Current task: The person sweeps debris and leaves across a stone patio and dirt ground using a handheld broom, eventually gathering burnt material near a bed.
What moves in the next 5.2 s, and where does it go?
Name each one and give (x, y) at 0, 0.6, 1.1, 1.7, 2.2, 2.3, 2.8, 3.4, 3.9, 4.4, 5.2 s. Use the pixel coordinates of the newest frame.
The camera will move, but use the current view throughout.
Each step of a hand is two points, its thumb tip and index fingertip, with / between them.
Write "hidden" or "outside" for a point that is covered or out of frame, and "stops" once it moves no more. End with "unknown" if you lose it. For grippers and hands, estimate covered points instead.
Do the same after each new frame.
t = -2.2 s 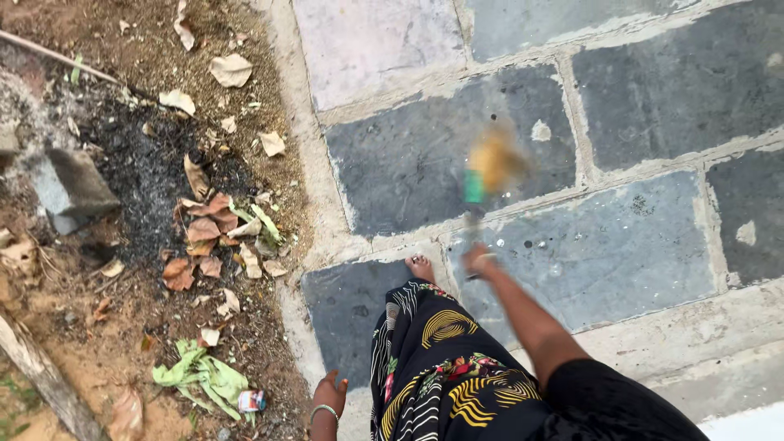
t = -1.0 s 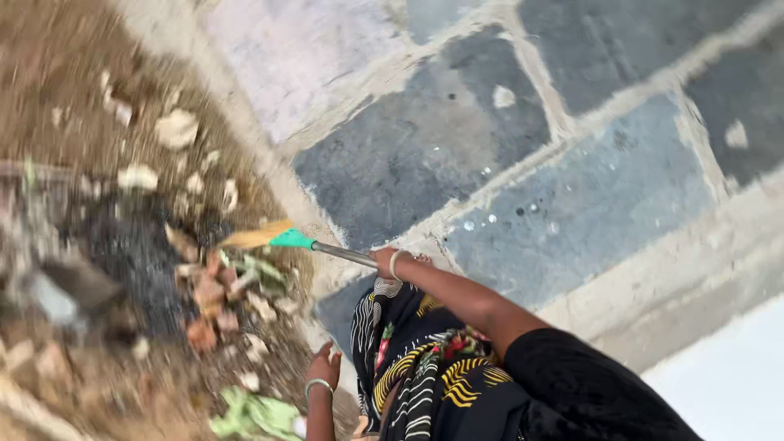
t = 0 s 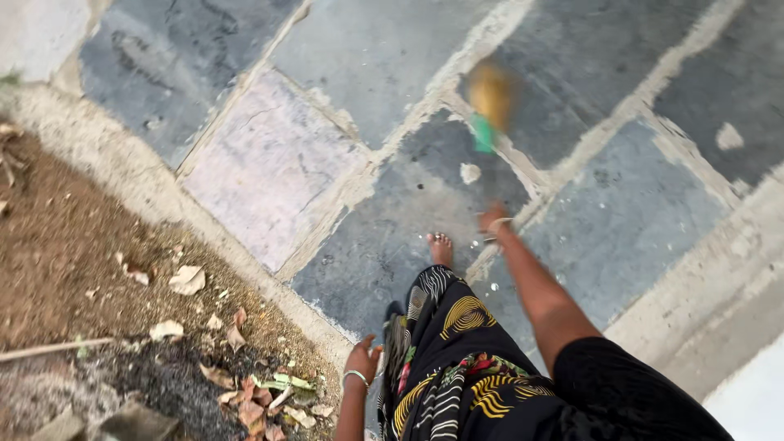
grass broom with green collar and metal handle: (485, 140) (366, 115) (266, 111) outside (133, 101) (97, 57) outside outside (31, 250) outside (29, 322)
left hand: (380, 346)/(371, 333) (338, 337)/(329, 333) (271, 228)/(265, 221) (226, 222)/(222, 223) (194, 144)/(194, 149) (185, 129)/(185, 135) (191, 141)/(193, 149) (155, 208)/(164, 213) (148, 284)/(159, 289) (134, 287)/(148, 291) (159, 318)/(173, 319)
right hand: (483, 208)/(486, 196) (433, 193)/(436, 179) (320, 154)/(317, 144) (376, 23)/(378, 29) (210, 83)/(203, 79) (189, 45)/(177, 33) outside (28, 94)/(31, 89) (74, 222)/(71, 215) outside (23, 266)/(33, 263)

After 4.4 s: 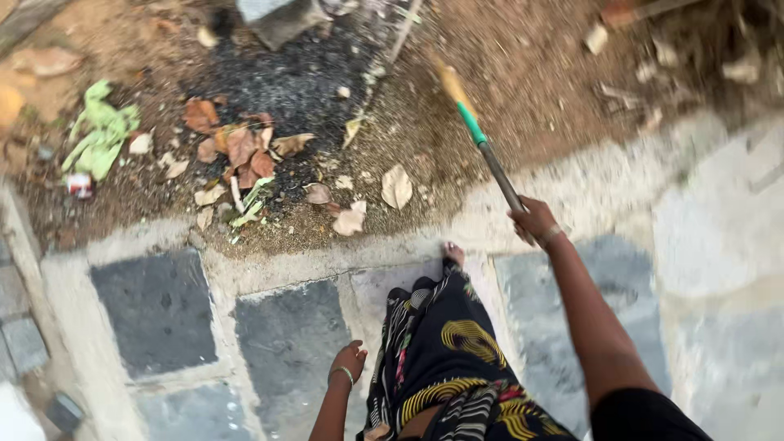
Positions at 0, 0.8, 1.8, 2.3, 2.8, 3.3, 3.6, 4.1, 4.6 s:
grass broom with green collar and metal handle: (477, 134) (407, 208) (240, 266) (150, 222) (171, 283) (137, 241) (206, 327) (184, 276) (197, 255)
left hand: (370, 342)/(364, 332) (326, 357)/(323, 348) (227, 414)/(226, 405) (222, 427)/(224, 420) (223, 420)/(224, 412) (244, 413)/(243, 407) (248, 414)/(249, 409) (254, 415)/(253, 411) (244, 414)/(244, 408)
right hand: (507, 211)/(508, 202) (446, 293)/(449, 282) (266, 286)/(258, 292) (207, 267)/(210, 270) (194, 287)/(188, 294) (200, 292)/(208, 293) (277, 342)/(282, 336) (236, 269)/(242, 272) (273, 285)/(277, 281)

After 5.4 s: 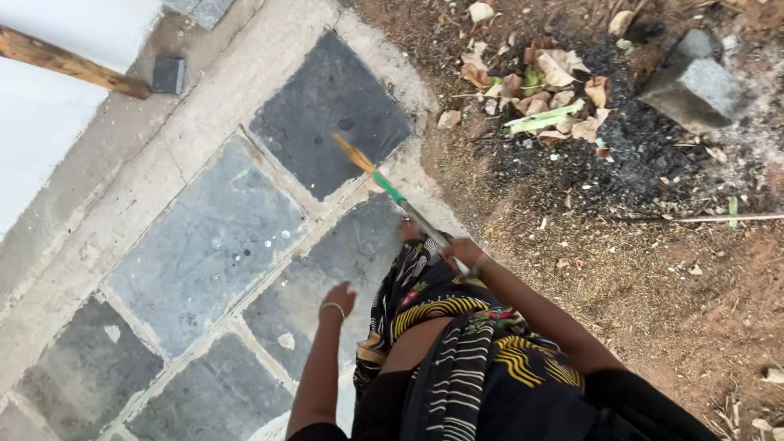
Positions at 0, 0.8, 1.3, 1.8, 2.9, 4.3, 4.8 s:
grass broom with green collar and metal handle: (394, 194) (411, 192) (363, 154) (377, 89) outside (516, 62) (539, 45)
left hand: (357, 293)/(350, 283) (316, 253)/(312, 244) (311, 267)/(308, 259) (292, 262)/(289, 257) (296, 47)/(297, 44) outside outside
right hand: (433, 255)/(444, 261) (452, 255)/(449, 259) (404, 238)/(403, 235) (413, 134)/(410, 140) (508, 24)/(506, 28) (476, 111)/(474, 106) (466, 94)/(462, 93)

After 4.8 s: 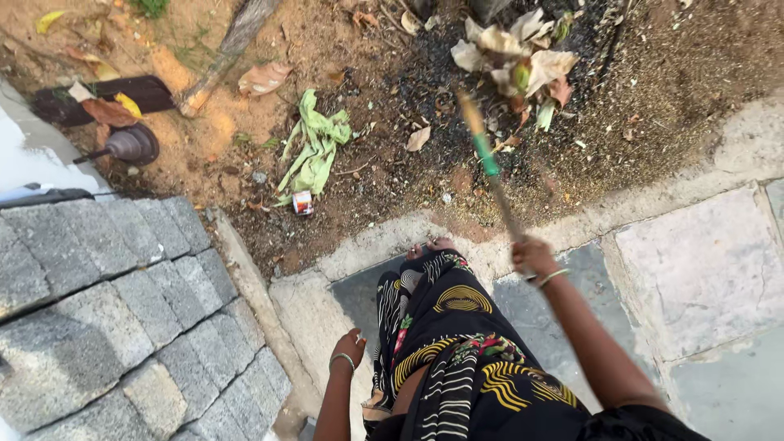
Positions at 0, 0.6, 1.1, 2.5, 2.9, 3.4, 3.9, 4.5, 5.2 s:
grass broom with green collar and metal handle: (489, 164) (481, 124) (538, 161) (570, 234) (626, 230) (664, 183) (764, 226) outside outside
left hand: (367, 335)/(360, 325) (372, 333)/(364, 322) (381, 319)/(374, 308) (358, 320)/(352, 308) (384, 315)/(377, 304) (501, 304)/(491, 291) (558, 288)/(545, 273) (624, 220)/(611, 208) (614, 226)/(595, 221)
right hand: (514, 245)/(509, 247) (498, 173)/(494, 177) (575, 240)/(573, 236) (548, 257)/(549, 261) (601, 281)/(600, 283) (650, 256)/(649, 247) (729, 258)/(725, 258) outside outside

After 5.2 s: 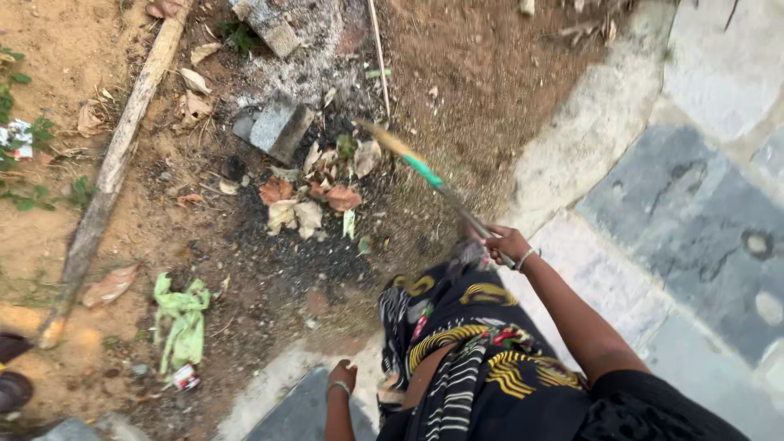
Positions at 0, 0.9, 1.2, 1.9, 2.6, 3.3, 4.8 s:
grass broom with green collar and metal handle: (432, 180) (469, 90) (477, 59) outside outside outside outside
left hand: (358, 361)/(350, 356) (431, 243)/(420, 242) (421, 230)/(409, 229) (384, 78)/(375, 82) outside/(411, 4) outside outside
right hand: (485, 243)/(482, 226) (536, 140)/(525, 130) (498, 101)/(495, 105) (482, 23)/(480, 25) outside outside outside

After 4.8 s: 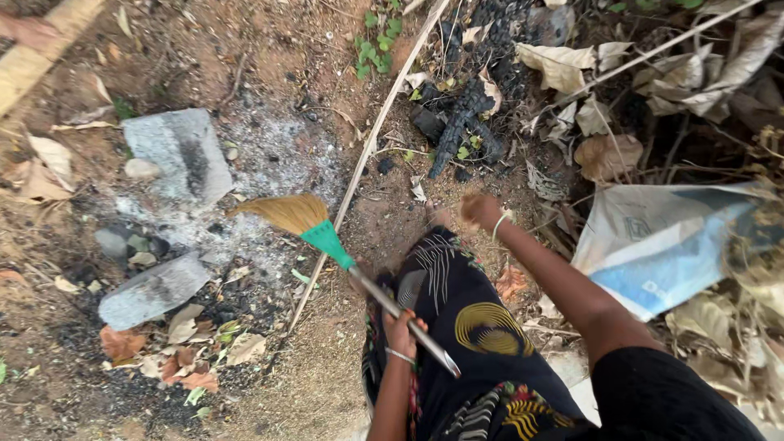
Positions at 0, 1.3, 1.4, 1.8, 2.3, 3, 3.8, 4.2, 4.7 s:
grass broom with green collar and metal handle: (339, 255) (353, 245) (354, 246) (352, 249) (350, 254) stops
long charred piece of wood: (456, 129) (459, 121) (456, 119) (476, 128) (460, 134) (471, 143) (448, 147) (447, 154) (442, 162)
left hand: (411, 307)/(405, 306) (412, 284)/(380, 282) (411, 284)/(379, 282) (406, 288)/(378, 284) (402, 293)/(375, 289) (401, 292)/(374, 288) (401, 294)/(373, 290) stops
right hand: (468, 212)/(475, 211) (442, 156)/(468, 137) (441, 152)/(460, 143) (461, 166)/(479, 153) (442, 179)/(455, 172) (453, 172)/(466, 164) (461, 166)/(446, 161) (456, 170)/(443, 169) (427, 195)/(430, 194)

